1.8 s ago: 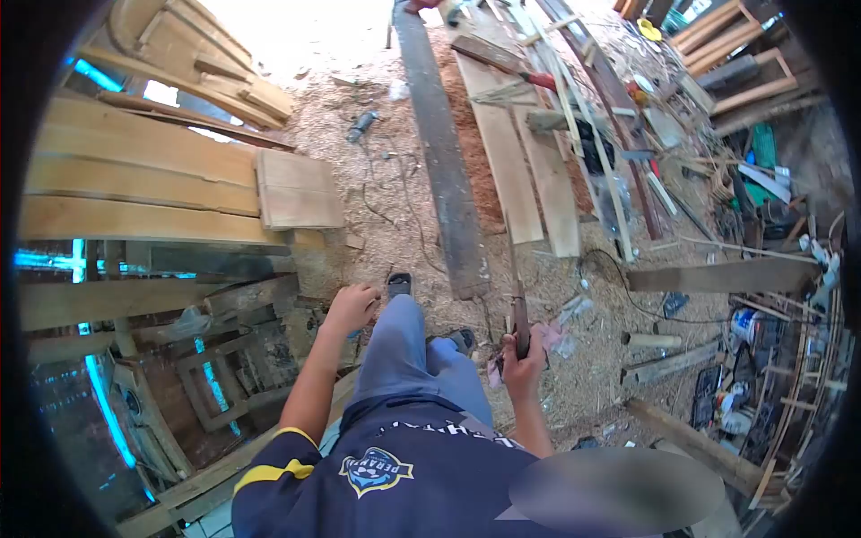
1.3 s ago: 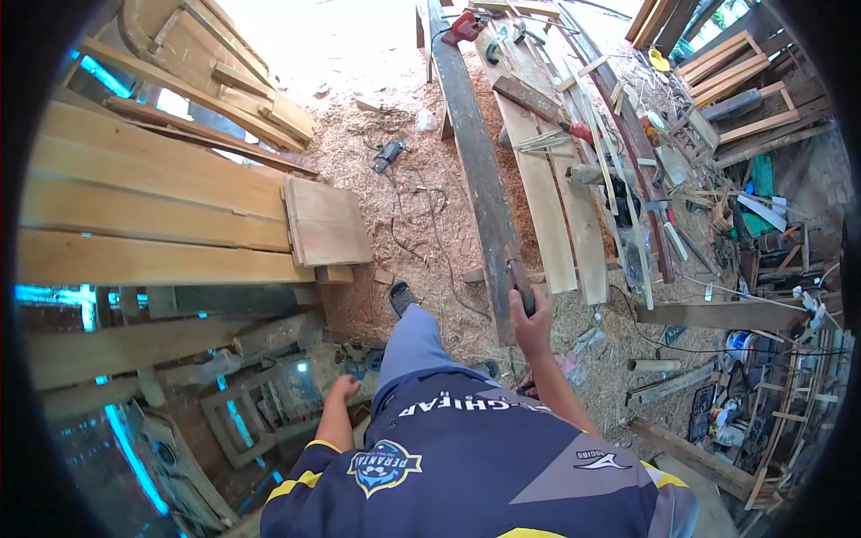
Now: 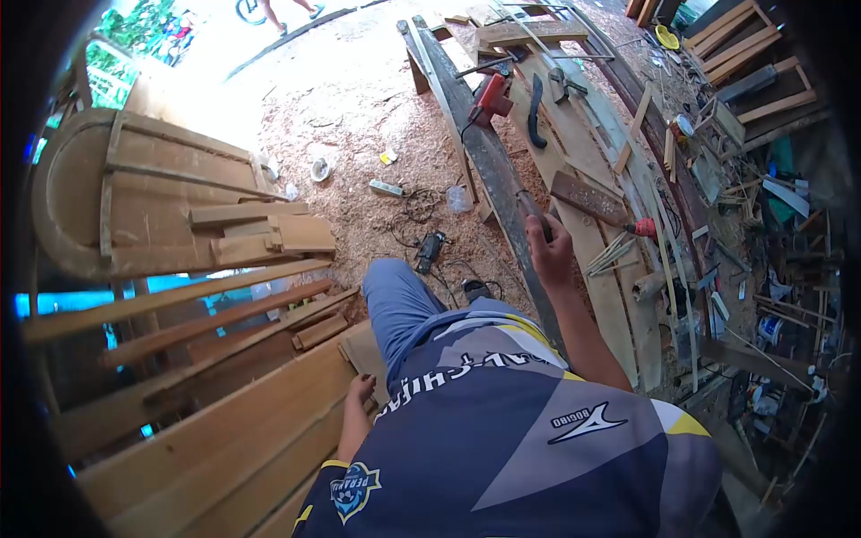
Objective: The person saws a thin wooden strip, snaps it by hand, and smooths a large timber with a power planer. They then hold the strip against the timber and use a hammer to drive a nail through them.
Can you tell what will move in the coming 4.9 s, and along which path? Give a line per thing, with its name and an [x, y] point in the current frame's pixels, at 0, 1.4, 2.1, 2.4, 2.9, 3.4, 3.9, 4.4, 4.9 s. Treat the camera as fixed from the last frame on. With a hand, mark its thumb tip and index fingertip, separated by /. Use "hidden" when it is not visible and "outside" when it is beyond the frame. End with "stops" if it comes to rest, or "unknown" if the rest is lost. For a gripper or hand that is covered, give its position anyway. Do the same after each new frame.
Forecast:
narrow hand saw with wooden handle: [522, 195] [445, 27] [426, 38] [424, 41] [405, 81] [413, 83] stops
long thin pale wooden strip: [447, 108] [447, 108] [428, 114] [430, 116] [442, 129] [443, 127] [438, 131] stops
left hand: [376, 375]/[375, 376] [399, 23]/[398, 21] [409, 21]/[407, 19] [409, 21]/[406, 16] [450, 57]/[454, 56] [451, 61]/[452, 62] stops
right hand: [530, 218]/[532, 238] [418, 42]/[428, 40] [393, 45]/[402, 42] [387, 45]/[399, 42] [380, 78]/[378, 80] [384, 82]/[382, 84] [387, 78]/[396, 89] stops

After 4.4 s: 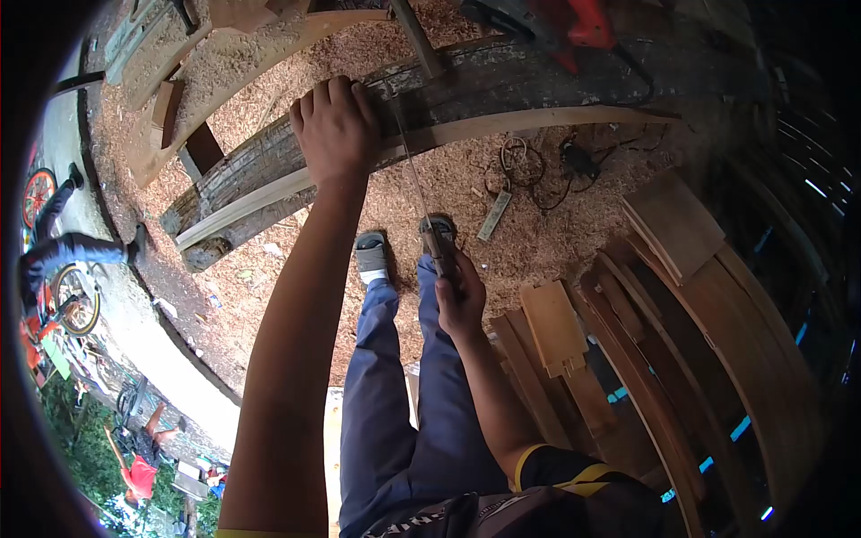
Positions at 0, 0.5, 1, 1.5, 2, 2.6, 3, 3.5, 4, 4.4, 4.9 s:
narrow hand saw with wooden handle: [422, 202] [422, 201] [419, 190] [423, 204] [422, 201] [419, 188] [419, 187] [424, 209] [418, 187] [422, 219] [416, 178]
right hand: [436, 276]/[447, 238] [435, 276]/[444, 244] [433, 261]/[441, 229] [433, 268]/[444, 234] [433, 258]/[442, 227] [427, 256]/[437, 227] [430, 254]/[441, 220] [435, 275]/[446, 242] [430, 255]/[439, 224] [435, 288]/[444, 256] [428, 252]/[435, 224]

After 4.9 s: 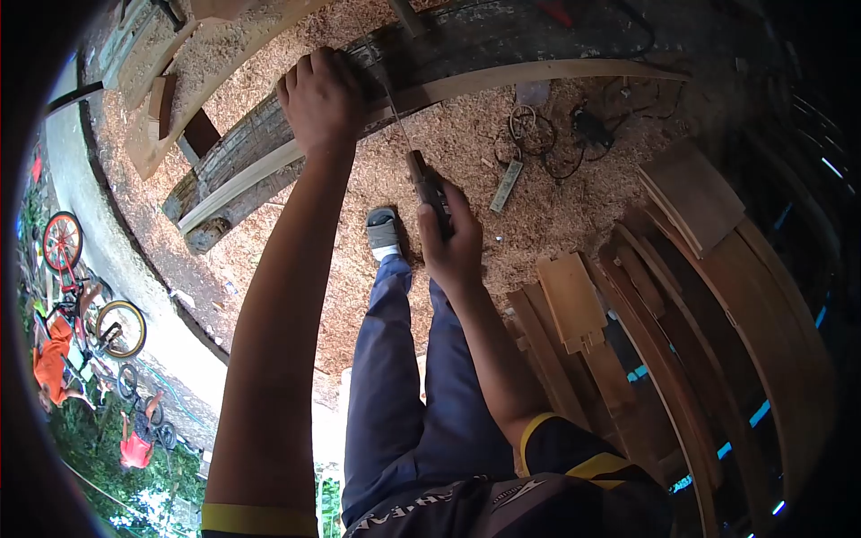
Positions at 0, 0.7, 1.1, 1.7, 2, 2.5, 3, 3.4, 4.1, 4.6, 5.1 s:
narrow hand saw with wooden handle: [406, 140] [412, 162] [417, 165] [400, 121] [402, 131] [398, 123] [419, 178] [418, 183] [402, 132] [401, 131] [425, 195]
right hand: [422, 215]/[431, 187] [428, 227]/[440, 192] [438, 237]/[446, 205] [416, 195]/[424, 170] [417, 201]/[425, 177] [413, 195]/[424, 166] [431, 234]/[438, 203] [428, 239]/[440, 205] [416, 192]/[428, 162] [418, 203]/[428, 171] [442, 268]/[453, 236]

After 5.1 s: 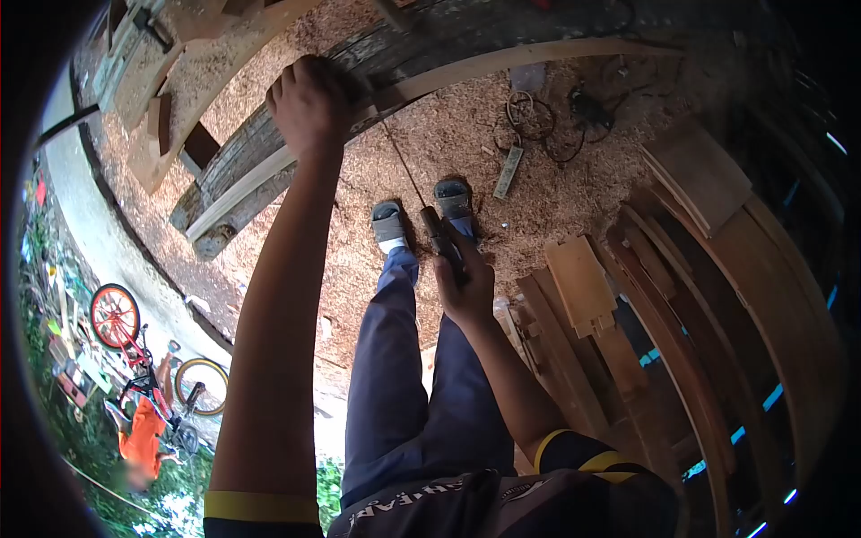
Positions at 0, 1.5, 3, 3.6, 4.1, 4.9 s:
narrow hand saw with wooden handle: [416, 188] [379, 120] [413, 187] [392, 142] [413, 191] [392, 143]
right hand: [436, 259]/[446, 226] [398, 191]/[408, 153] [422, 237]/[433, 199] [415, 225]/[424, 188] [431, 251]/[441, 211] [416, 224]/[424, 187]

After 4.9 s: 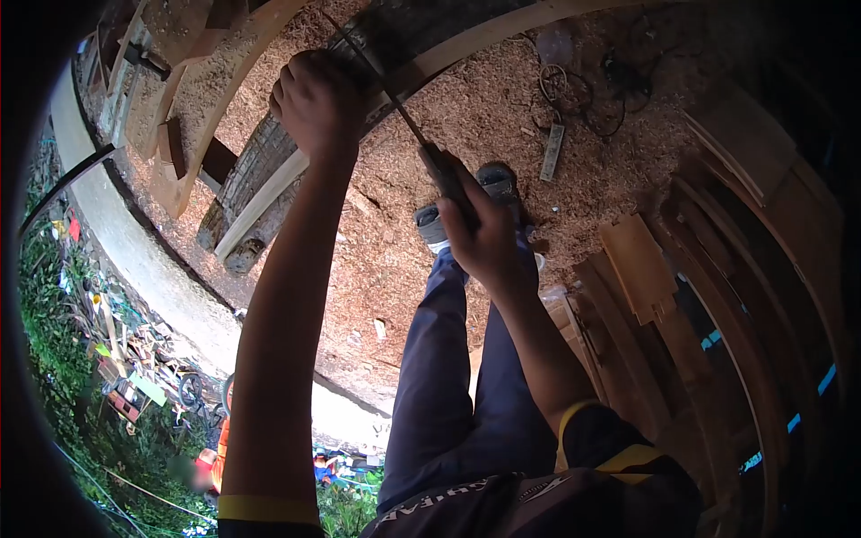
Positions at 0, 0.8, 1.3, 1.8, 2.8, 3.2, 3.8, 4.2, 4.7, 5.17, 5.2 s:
narrow hand saw with wooden handle: [414, 129] [431, 150] [441, 174] [412, 124] [441, 169] [433, 155] [442, 166] [499, 248] [540, 193] [550, 17] [535, 5]
long thin pale wooden strip: [404, 78] [401, 79] [408, 77] [409, 77] [408, 76] [407, 77] [406, 74] [410, 71] [441, 56] [420, 65] [416, 69]
left hand: [325, 59]/[316, 61] [333, 65]/[318, 65] [327, 64]/[315, 61] [328, 68]/[312, 63] [323, 68]/[318, 62] [329, 67]/[314, 62] [335, 61]/[316, 60] [333, 63]/[313, 66] [307, 59]/[298, 55] [310, 51]/[305, 52] [310, 52]/[305, 53]
right hand: [454, 217]/[458, 173] [459, 222]/[463, 177] [463, 233]/[473, 189] [442, 200]/[449, 157] [464, 224]/[471, 178] [462, 224]/[467, 180] [471, 237]/[480, 189] [523, 323]/[529, 288] [579, 301]/[597, 248] [634, 153]/[626, 67] [625, 134]/[615, 48]

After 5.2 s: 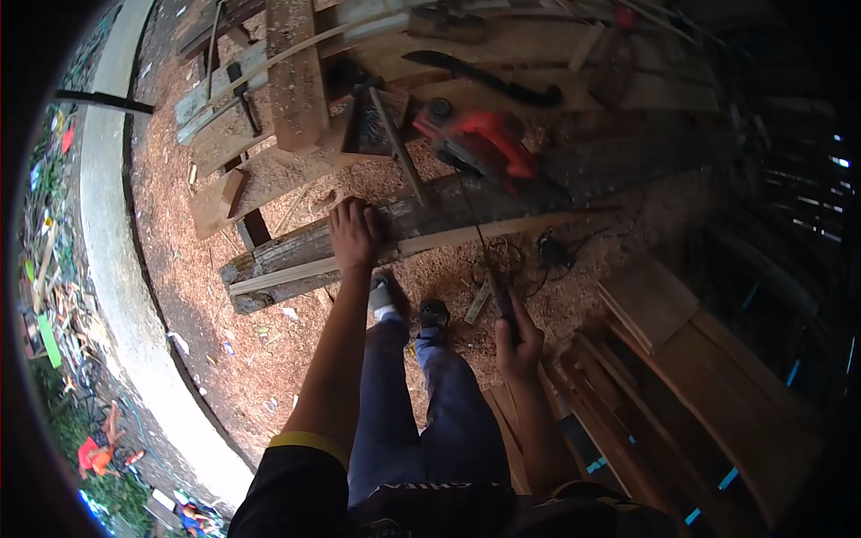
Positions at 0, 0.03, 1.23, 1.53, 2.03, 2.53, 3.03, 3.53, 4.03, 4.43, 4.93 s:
narrow hand saw with wooden handle: [487, 256] [483, 249] [557, 66] [554, 59] [554, 63] [554, 63] [554, 63] hidden hidden hidden hidden
long thin pale wooden strip: [420, 243] [417, 244] [463, 232] [463, 232] [463, 232] [415, 249] [405, 258] [413, 284] [424, 289] [426, 295] [425, 303]
left hand: [369, 209]/[364, 204] [369, 209]/[363, 205] [414, 93]/[418, 109] [456, 64]/[457, 83] [385, 167]/[389, 170] [375, 277]/[361, 245] [370, 268]/[365, 251] [390, 286]/[375, 278] [400, 292]/[385, 287] [403, 299]/[387, 294] [401, 307]/[385, 302]
right hand: [499, 321]/[508, 285] [496, 313]/[506, 277] [574, 105]/[582, 80] [565, 91]/[568, 69] [576, 106]/[579, 88] [442, 247]/[437, 223] [429, 259]/[427, 246] [435, 291]/[450, 283] [447, 294]/[467, 293] [450, 302]/[469, 297] [448, 309]/[469, 303]

